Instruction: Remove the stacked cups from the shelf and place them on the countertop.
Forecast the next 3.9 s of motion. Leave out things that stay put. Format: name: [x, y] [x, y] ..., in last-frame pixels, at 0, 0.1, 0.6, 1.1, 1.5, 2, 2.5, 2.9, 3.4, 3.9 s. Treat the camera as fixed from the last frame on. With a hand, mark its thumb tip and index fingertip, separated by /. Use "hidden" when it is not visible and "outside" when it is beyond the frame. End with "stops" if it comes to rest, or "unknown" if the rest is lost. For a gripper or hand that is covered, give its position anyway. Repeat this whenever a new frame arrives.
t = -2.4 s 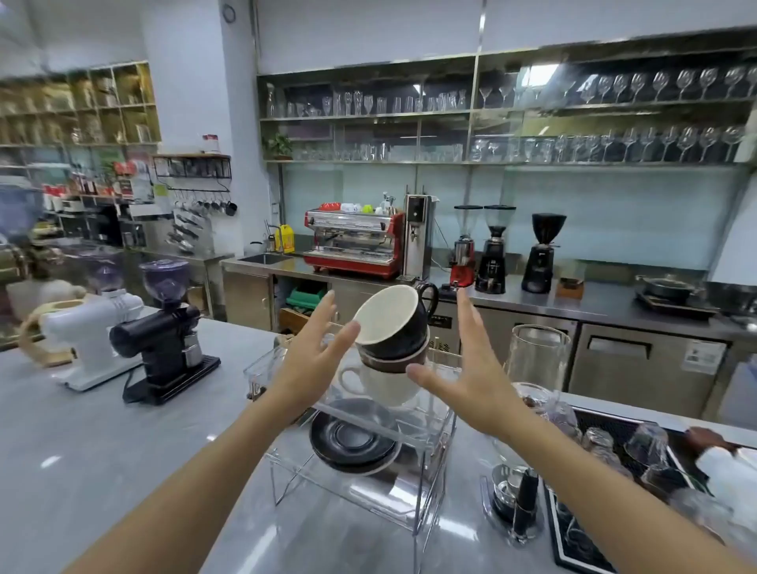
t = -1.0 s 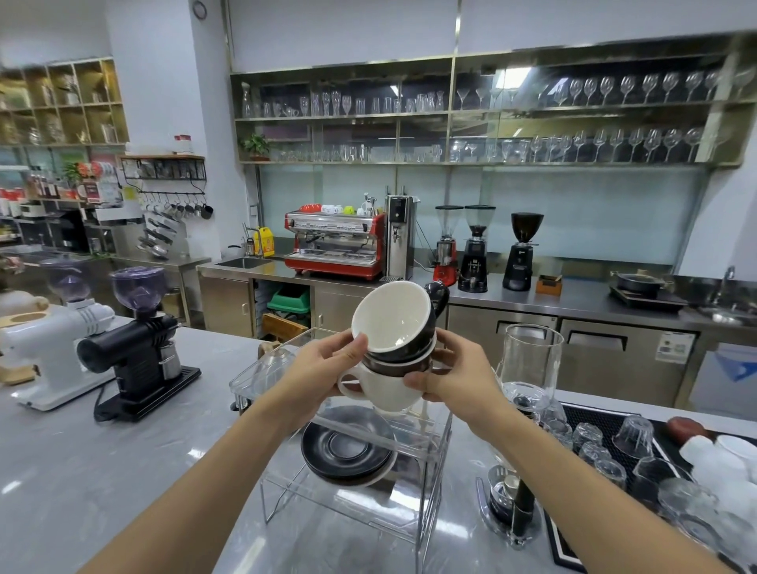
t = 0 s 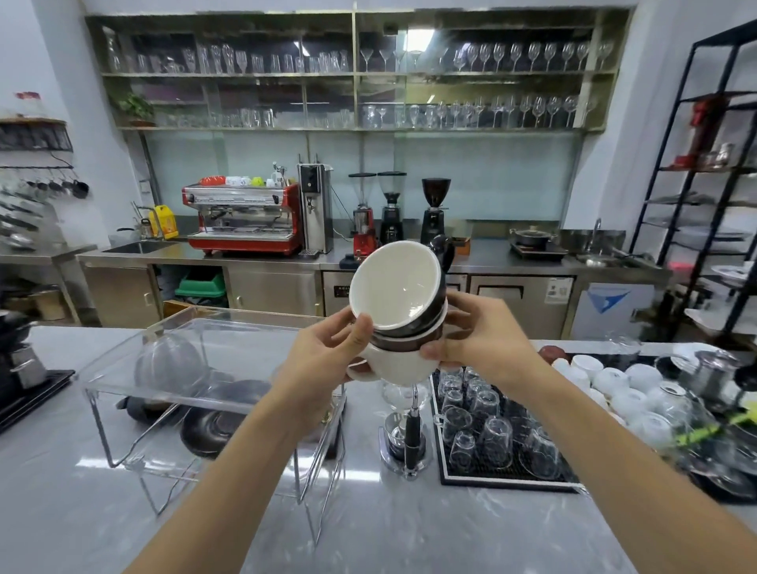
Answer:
black cup with white interior: [400, 289] [407, 305] [419, 395] [404, 457] [396, 473] [393, 488] [401, 499] stops
brown cup with white interior: [407, 340] [415, 354] [422, 442] [410, 504] hidden hidden hidden hidden hidden hidden
white cup: [401, 365] [409, 379] [419, 459] [407, 515] [398, 530] [396, 546] [393, 544] [390, 542] stops
left hand: [370, 323]/[375, 311] [379, 341]/[382, 326] [403, 424]/[394, 403] [390, 488]/[385, 463] [386, 510]/[380, 476] [387, 523]/[376, 491] [395, 530]/[377, 490] [390, 522]/[373, 484] [395, 556]/[354, 498] outside
right hand: [419, 359]/[418, 304] [427, 374]/[427, 315] [437, 459]/[435, 392] [424, 510]/[418, 441] [414, 524]/[414, 454] [412, 537]/[410, 473] [419, 559]/[419, 498] [408, 555]/[420, 485] [421, 573]/[443, 495] outside

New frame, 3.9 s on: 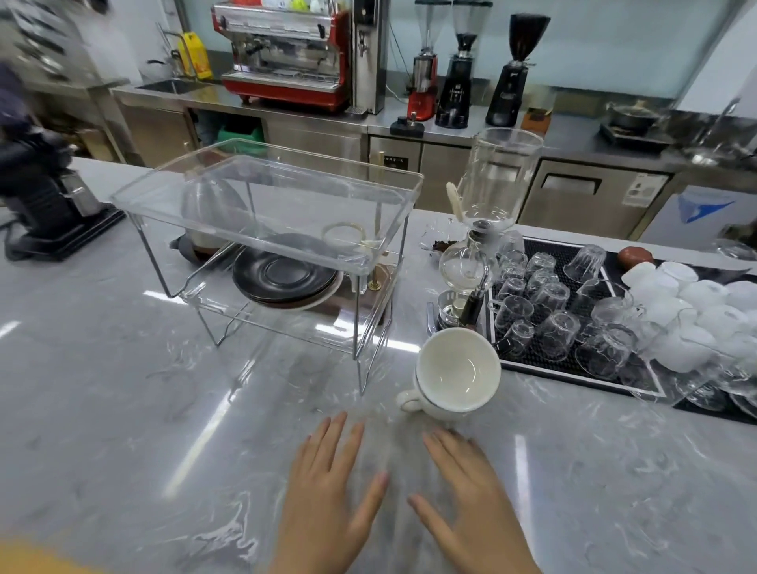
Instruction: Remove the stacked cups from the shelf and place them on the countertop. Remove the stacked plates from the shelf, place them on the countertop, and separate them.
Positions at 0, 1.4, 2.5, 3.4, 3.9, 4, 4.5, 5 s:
black saucer: [285, 269] [283, 268] [262, 279] [231, 438] [350, 505] [378, 511] [498, 502] [559, 459]
left hand: [386, 477]/[362, 430] [255, 258]/[266, 249] [170, 248]/[221, 235] [94, 425]/[177, 391] [257, 460]/[304, 442] [288, 462]/[331, 446] [423, 452]/[461, 439] [491, 421]/[506, 410]
right hand: [410, 519]/[425, 456] [293, 272]/[316, 250] [303, 256]/[311, 242] [312, 408]/[283, 388] [442, 504]/[414, 464] [476, 519]/[443, 476] [592, 506]/[562, 473] [635, 446]/[616, 428]

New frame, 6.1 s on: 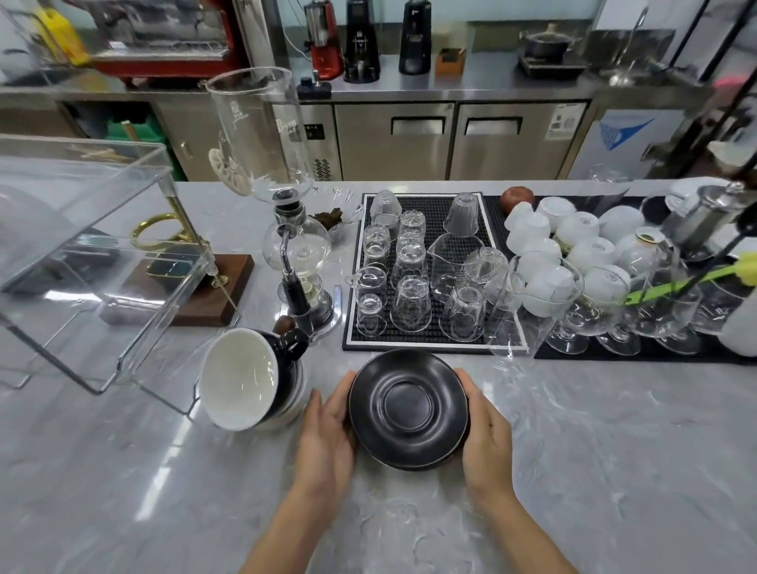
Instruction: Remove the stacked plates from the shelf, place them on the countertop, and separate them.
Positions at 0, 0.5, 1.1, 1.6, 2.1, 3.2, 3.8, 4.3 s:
black saucer: [408, 406] [406, 408] [406, 407] [406, 407] [408, 406] [356, 494] [279, 540] [257, 554]
left hand: [322, 387]/[363, 373] [319, 394]/[357, 376] [344, 410]/[346, 447] [363, 409]/[340, 448] [362, 411]/[343, 450] [300, 500]/[266, 554] [222, 552]/outside [200, 562]/outside
right hand: [471, 390]/[454, 370] [470, 391]/[456, 371] [469, 386]/[474, 415] [450, 387]/[482, 417] [456, 390]/[482, 420] [414, 475]/[452, 527] [339, 512]/[371, 555] [317, 521]/[346, 564]

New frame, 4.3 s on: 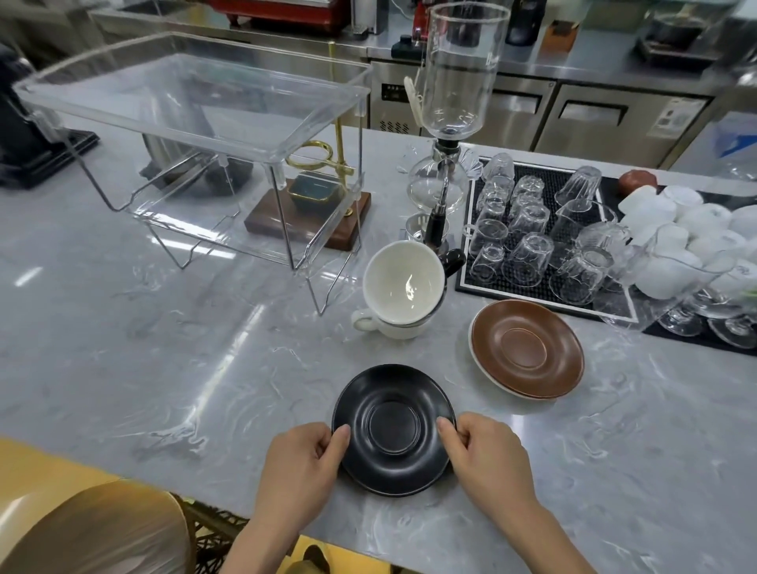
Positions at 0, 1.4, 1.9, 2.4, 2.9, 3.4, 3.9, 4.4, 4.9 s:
brown saucer: [526, 348] [526, 348] [526, 348] [526, 348] [526, 350] [545, 361] [545, 423] [549, 478] [536, 489]
left hand: [346, 424]/[321, 467] [430, 427]/[413, 390] [512, 396]/[484, 342] [492, 351]/[476, 341] [491, 352]/[476, 356] [491, 351]/[487, 371] [491, 409]/[482, 430] [495, 457]/[480, 483] [486, 472]/[473, 495]
right hand: [441, 417]/[470, 453] [484, 431]/[494, 406] [545, 401]/[569, 358] [565, 362]/[575, 344] [560, 362]/[574, 361] [593, 373]/[601, 371] [596, 436]/[614, 438] [599, 496]/[620, 499] [587, 502]/[613, 512]

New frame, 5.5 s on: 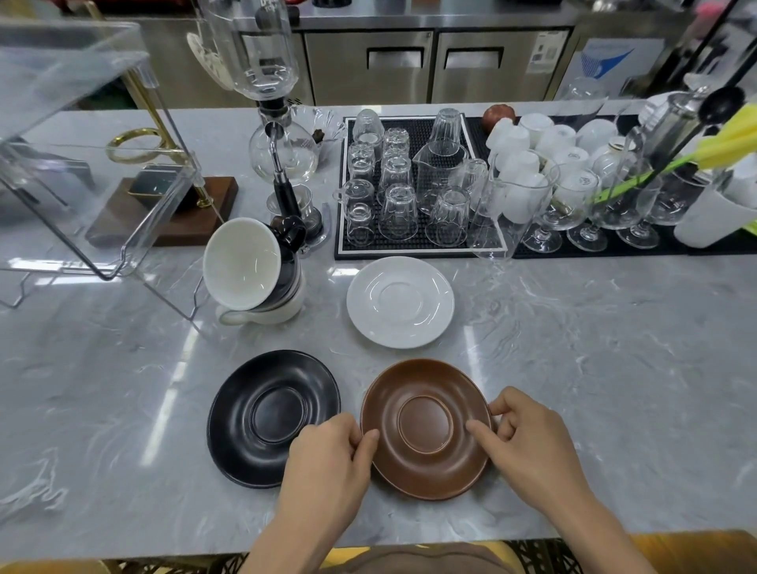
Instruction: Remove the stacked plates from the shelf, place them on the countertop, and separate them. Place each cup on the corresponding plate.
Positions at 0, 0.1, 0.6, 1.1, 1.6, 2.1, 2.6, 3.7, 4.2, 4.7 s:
black cup with white interior: [247, 264] [247, 264] [247, 264] [247, 264] [247, 264] [247, 264] [249, 267] [237, 259] [232, 271] [245, 331]
left hand: [378, 427]/[357, 457] [381, 430]/[355, 459] [350, 423]/[355, 415] [285, 422]/[265, 378] [230, 385]/[189, 316] [253, 332]/[189, 234] [256, 312]/[215, 234] [228, 311]/[182, 209] [204, 318]/[163, 212] [199, 394]/[181, 283]
right hand: [468, 423]/[491, 429] [464, 423]/[488, 427] [443, 402]/[455, 410] [350, 401]/[354, 358] [276, 376]/[315, 301] [295, 262]/[306, 220] [299, 221]/[276, 209] [284, 217]/[252, 206] [287, 237]/[259, 236] [295, 311]/[274, 307]

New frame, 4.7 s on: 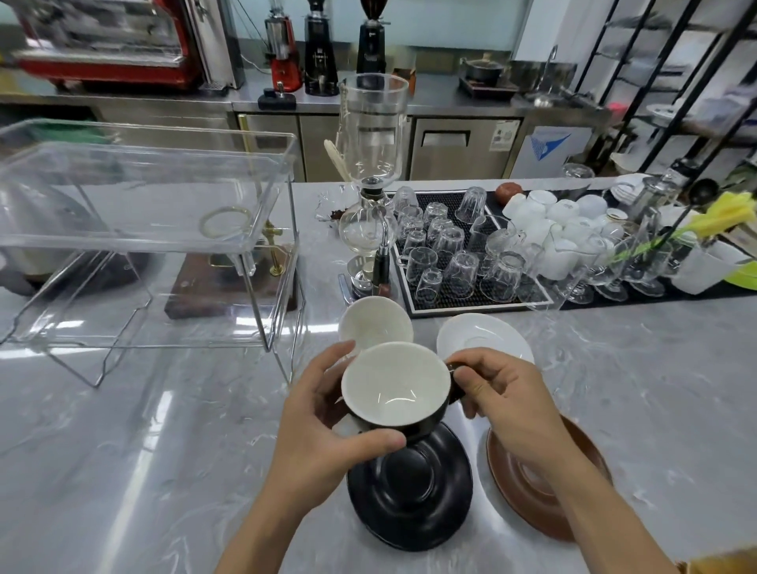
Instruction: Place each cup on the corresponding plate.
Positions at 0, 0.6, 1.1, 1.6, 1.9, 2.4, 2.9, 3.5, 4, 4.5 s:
black cup with white interior: [397, 391] [411, 455] stops
brown cup with white interior: [375, 327] [375, 327] [375, 327] [375, 327] [375, 327] [375, 327] [375, 327] [376, 337] [378, 330] [430, 342]
left hand: [403, 452]/[363, 350] [423, 534]/[398, 416] [424, 532]/[399, 412] [427, 523]/[391, 409] [405, 480]/[372, 394] [381, 387]/[350, 340] [391, 385]/[346, 315] [388, 374]/[351, 306] [391, 375]/[358, 300] [448, 389]/[416, 302]
right hand: [452, 368]/[442, 366] [458, 439]/[449, 438] [458, 446]/[448, 444] [458, 450]/[447, 444] [453, 429]/[451, 410] [425, 378]/[425, 346] [396, 365]/[400, 308] [390, 370]/[390, 306] [390, 366]/[391, 301] [441, 387]/[447, 314]

